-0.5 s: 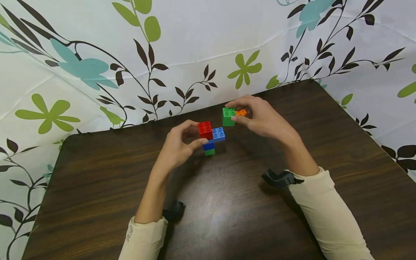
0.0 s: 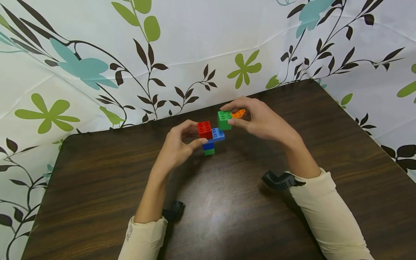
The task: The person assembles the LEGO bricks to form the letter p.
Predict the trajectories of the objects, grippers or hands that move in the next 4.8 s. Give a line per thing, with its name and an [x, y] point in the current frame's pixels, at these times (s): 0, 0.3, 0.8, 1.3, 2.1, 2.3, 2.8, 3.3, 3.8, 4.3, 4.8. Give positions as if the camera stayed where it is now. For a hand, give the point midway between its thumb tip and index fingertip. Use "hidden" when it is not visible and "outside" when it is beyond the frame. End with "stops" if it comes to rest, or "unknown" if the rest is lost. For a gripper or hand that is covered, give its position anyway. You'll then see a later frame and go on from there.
orange rectangular LEGO brick: [239, 114] [237, 116] [236, 117] [237, 117] [236, 118] [237, 117] [238, 116] [237, 116] [231, 122] [252, 145] [252, 145]
right hand: [225, 117] [223, 121] [223, 124] [224, 124] [223, 126] [224, 125] [237, 118] [239, 118] [242, 117] [241, 130] [256, 144]

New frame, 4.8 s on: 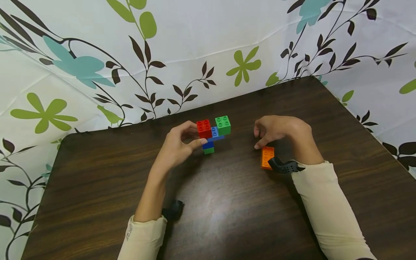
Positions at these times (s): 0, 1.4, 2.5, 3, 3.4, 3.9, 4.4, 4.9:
orange rectangular LEGO brick: [268, 157] [251, 134] [241, 110] [240, 105] [234, 109] [224, 112] [214, 119] [211, 120]
right hand: [256, 143] [247, 125] [248, 109] [247, 104] [241, 106] [232, 109] [222, 115] [218, 119]

